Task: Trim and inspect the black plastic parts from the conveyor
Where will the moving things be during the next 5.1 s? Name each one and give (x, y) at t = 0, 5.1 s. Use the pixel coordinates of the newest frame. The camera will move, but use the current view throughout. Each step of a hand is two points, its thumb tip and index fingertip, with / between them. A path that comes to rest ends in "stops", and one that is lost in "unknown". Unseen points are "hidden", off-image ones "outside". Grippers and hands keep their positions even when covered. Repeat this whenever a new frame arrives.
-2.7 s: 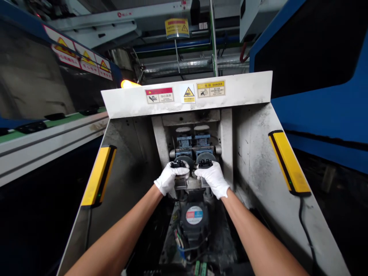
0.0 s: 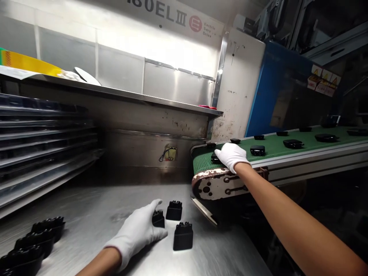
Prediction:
black plastic connector housing: (158, 219) (162, 212)
left hand: (164, 229)/(160, 199) (168, 221)/(162, 194)

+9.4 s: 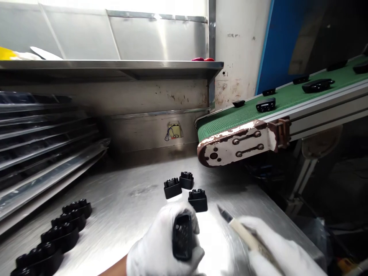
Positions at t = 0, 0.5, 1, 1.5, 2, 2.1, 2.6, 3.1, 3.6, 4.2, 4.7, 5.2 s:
black plastic connector housing: (182, 236) (182, 232) (180, 225) (179, 213) (177, 204) (178, 204) (173, 215) (182, 222) (185, 228) (185, 230) (188, 236) (189, 235)
cream-handled trimming knife: hidden hidden (185, 232) (184, 221) (183, 210) (184, 208) (207, 228) (214, 219) (213, 229) (214, 231) (215, 233) (222, 214)
left hand: (194, 252)/(194, 235) (197, 243)/(189, 236) (188, 234)/(190, 229) (182, 218)/(185, 214) (184, 208)/(181, 209) (187, 208)/(183, 209) (195, 224)/(188, 217) (197, 251)/(195, 237) (197, 270)/(201, 243) (197, 270)/(202, 243) (203, 269)/(205, 245) (207, 262)/(202, 247)

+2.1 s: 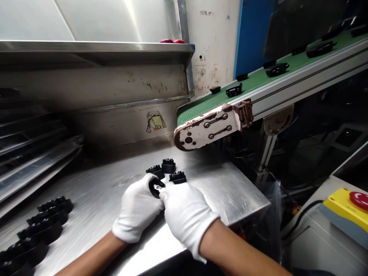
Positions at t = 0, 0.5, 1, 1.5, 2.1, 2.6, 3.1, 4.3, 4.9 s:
black plastic connector housing: (156, 187) (149, 195) (158, 200) (163, 206) (164, 208) (167, 212) (168, 210) (162, 208) (158, 196)
cream-handled trimming knife: (162, 190) (176, 199) (188, 194) (187, 202) (190, 204) (191, 205) (198, 190) (169, 212) (161, 198)
left hand: (166, 190)/(161, 191) (170, 200)/(163, 195) (171, 219)/(170, 209) (172, 233)/(176, 214) (172, 232)/(177, 213) (177, 231)/(179, 215) (179, 225)/(176, 216) (176, 217)/(172, 211) (169, 200)/(166, 197)
right hand: (164, 193)/(164, 199) (174, 202)/(170, 214) (197, 202)/(184, 183) (197, 211)/(182, 194) (197, 212)/(184, 194) (197, 214)/(185, 195) (199, 198)/(195, 185) (175, 215)/(172, 209) (165, 198)/(168, 212)

